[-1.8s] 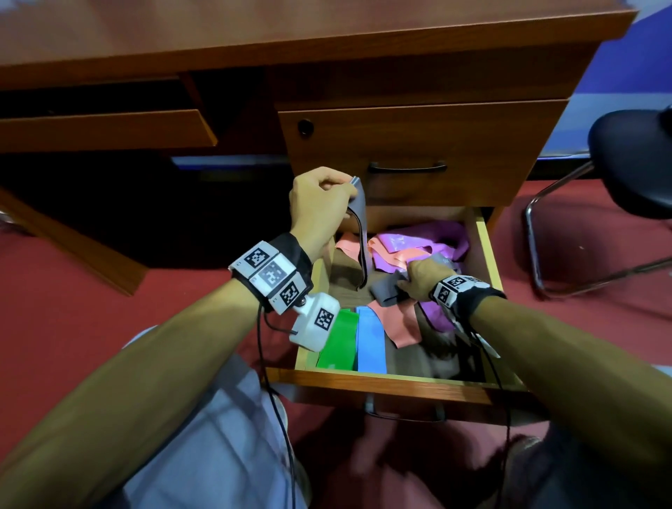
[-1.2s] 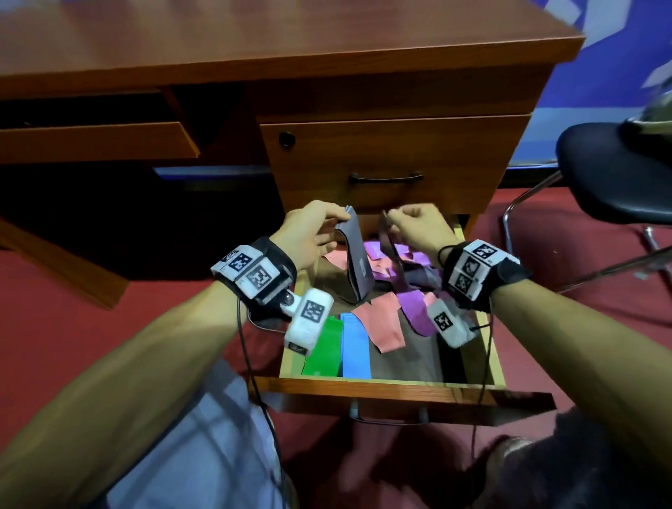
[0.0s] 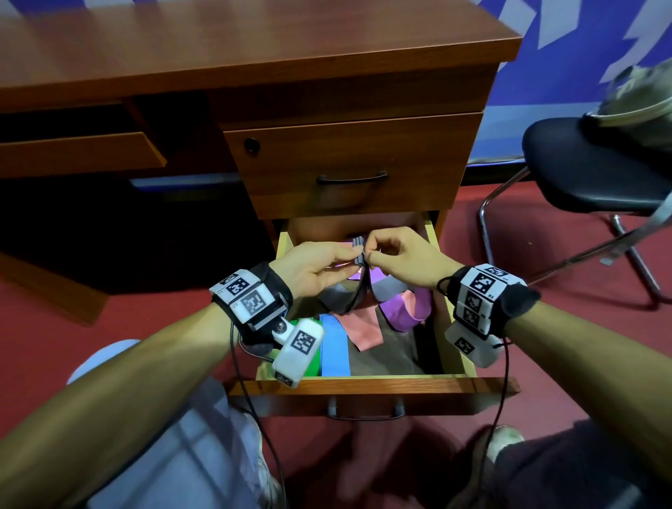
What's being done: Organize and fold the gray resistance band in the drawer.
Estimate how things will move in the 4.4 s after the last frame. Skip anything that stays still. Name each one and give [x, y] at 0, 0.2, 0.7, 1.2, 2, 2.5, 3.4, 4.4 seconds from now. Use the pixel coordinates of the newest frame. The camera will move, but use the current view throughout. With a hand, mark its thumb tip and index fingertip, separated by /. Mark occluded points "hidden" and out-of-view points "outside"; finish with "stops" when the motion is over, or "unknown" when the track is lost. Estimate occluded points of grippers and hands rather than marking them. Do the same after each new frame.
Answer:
gray resistance band bunch: [355, 285] [353, 284] [355, 277] [353, 274] [290, 215] [287, 226] [289, 218] [301, 229]
pink resistance band: [361, 327] [361, 327] [361, 327] [361, 327] [357, 318] [350, 317] [360, 313] [360, 313]
pink resistance band: [302, 257] [302, 257] [302, 257] [302, 257] [302, 257] [302, 257] [307, 228] [321, 293]
purple resistance band: [406, 309] [406, 309] [406, 309] [406, 309] [406, 309] [406, 309] [330, 268] [317, 270]
left hand: [360, 254]/[360, 249] [361, 253]/[360, 250] [359, 238]/[362, 238] [364, 241]/[358, 243] [267, 164]/[262, 159] [269, 170]/[264, 169] [273, 174]/[268, 174] [284, 180]/[279, 178]
right hand: [371, 256]/[373, 263] [370, 255]/[372, 262] [374, 251]/[367, 250] [356, 264]/[363, 226] [379, 339]/[363, 297] [361, 322]/[364, 312] [334, 251]/[334, 237] [353, 263]/[365, 254]

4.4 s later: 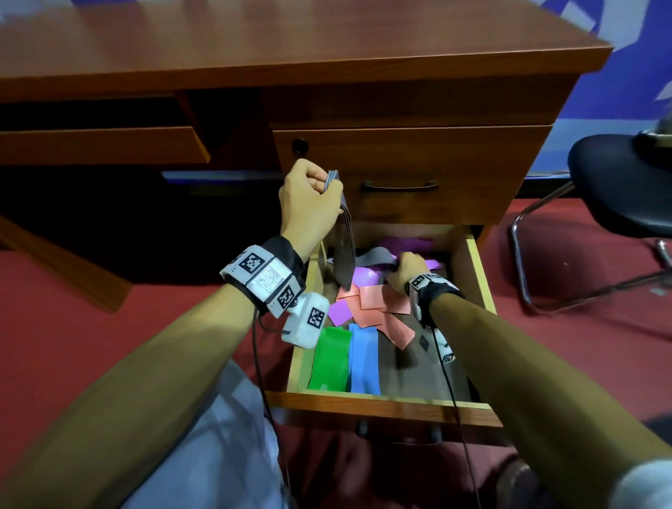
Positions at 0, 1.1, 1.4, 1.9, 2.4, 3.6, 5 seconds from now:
gray resistance band bunch: [344, 236] [353, 247] [358, 245] [367, 256] [379, 264] [399, 268] [396, 255]
gray resistance band: [376, 257] [384, 302] [391, 306] [400, 266] [406, 266] hidden hidden
left hand: [331, 184]/[326, 182] [347, 199]/[342, 199] [348, 200]/[346, 200] [367, 211]/[366, 207] [369, 205]/[373, 205] [396, 223]/[396, 217] [385, 212]/[385, 199]
right hand: [386, 273]/[398, 264] [400, 270]/[401, 251] [402, 263]/[393, 252] [420, 224]/[386, 216] [407, 230]/[387, 208] [402, 206]/[414, 207] [406, 205]/[406, 201]

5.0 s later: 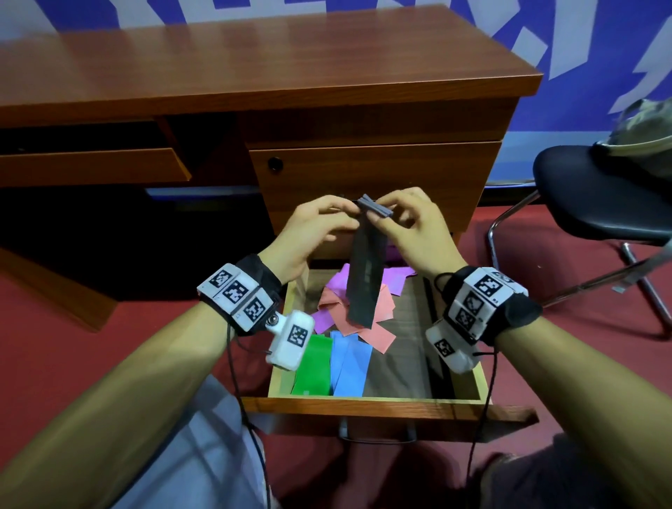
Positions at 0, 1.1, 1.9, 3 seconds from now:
gray resistance band bunch: [366, 262] [412, 234] [375, 280] [390, 264]
left hand: [355, 223]/[355, 211] [371, 292]/[377, 290] [365, 272]/[363, 268] [346, 245]/[367, 253]
right hand: [373, 216]/[374, 212] [462, 167]/[460, 178] [379, 249]/[379, 252] [385, 257]/[390, 251]

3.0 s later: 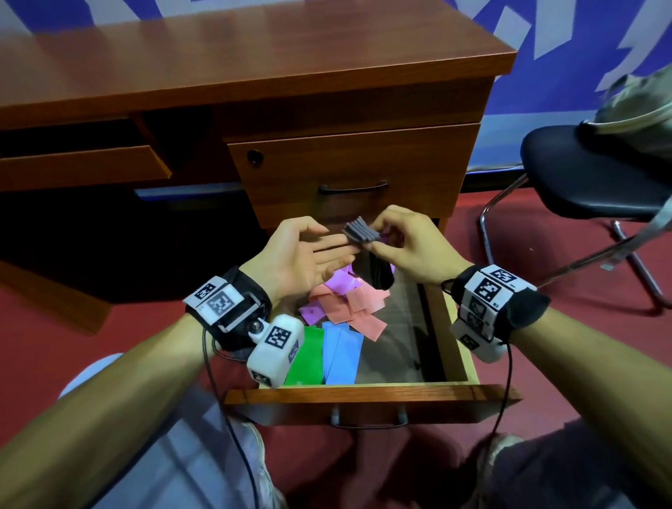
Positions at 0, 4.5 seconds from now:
gray resistance band bunch: [373, 252] [364, 354]
pink resistance band: [363, 321] [331, 295]
left hand: [328, 235]/[350, 242] [330, 271]/[331, 276]
right hand: [367, 246]/[372, 239] [343, 317]/[346, 315]

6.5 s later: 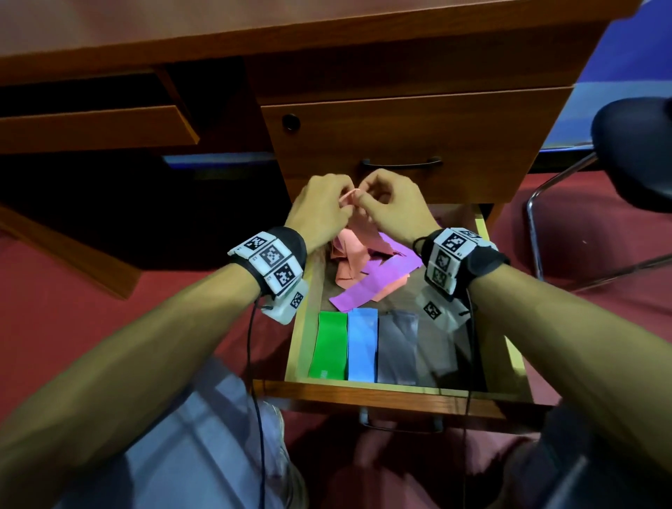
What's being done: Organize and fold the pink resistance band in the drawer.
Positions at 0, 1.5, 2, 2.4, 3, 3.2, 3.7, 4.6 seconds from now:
pink resistance band: [352, 236] [353, 223] [380, 233] [384, 256] [388, 280] [386, 278] [394, 277] [391, 274]
pink resistance band: hidden [392, 241] [396, 231] [415, 260] [415, 274] [412, 272] [412, 278] [412, 278]
left hand: [350, 206]/[349, 206] [354, 208]/[347, 210] [357, 185]/[374, 189] [380, 211]/[385, 223] [395, 233]/[394, 239] stops
right hand: [359, 192]/[363, 197] [398, 219]/[401, 219] [409, 191]/[384, 168] [404, 191]/[416, 224] [405, 222]/[425, 248] [403, 223]/[416, 251] [398, 225]/[410, 253] [396, 225]/[402, 246]

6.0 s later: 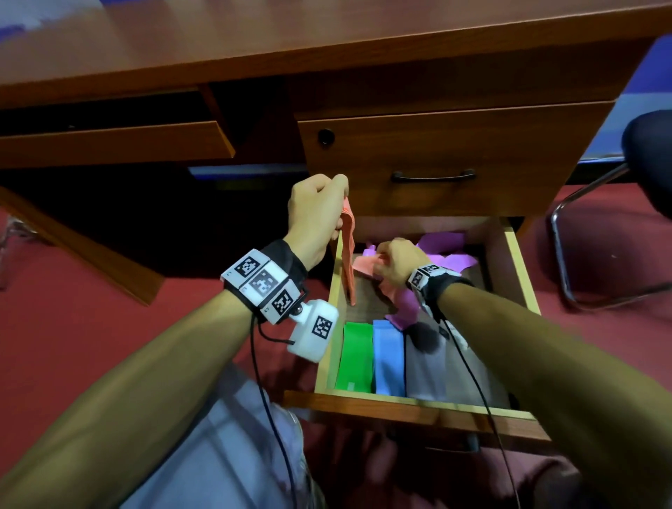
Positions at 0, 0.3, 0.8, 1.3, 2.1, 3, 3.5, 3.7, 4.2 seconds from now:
pink resistance band: [349, 250] [362, 255] [385, 263] [383, 262] [384, 225] [441, 298] [440, 300] [439, 302] [457, 271]
pink resistance band: [376, 271] [407, 263] [430, 327] [431, 328] [439, 241] [456, 341] [455, 343] [456, 345] hidden
left hand: [343, 192]/[336, 200] [358, 195]/[353, 203] [389, 208]/[388, 216] [384, 210]/[382, 220] [378, 180]/[378, 190] [443, 241]/[442, 249] [432, 244]/[441, 248] [449, 244]/[444, 252] [458, 254]/[443, 213]
right hand: [378, 266]/[379, 264] [413, 251]/[419, 265] [474, 319]/[485, 309] [454, 326]/[465, 322] [469, 176]/[463, 193] [454, 241]/[455, 249] [439, 246]/[452, 257] [430, 262]/[453, 258] [456, 209]/[472, 209]

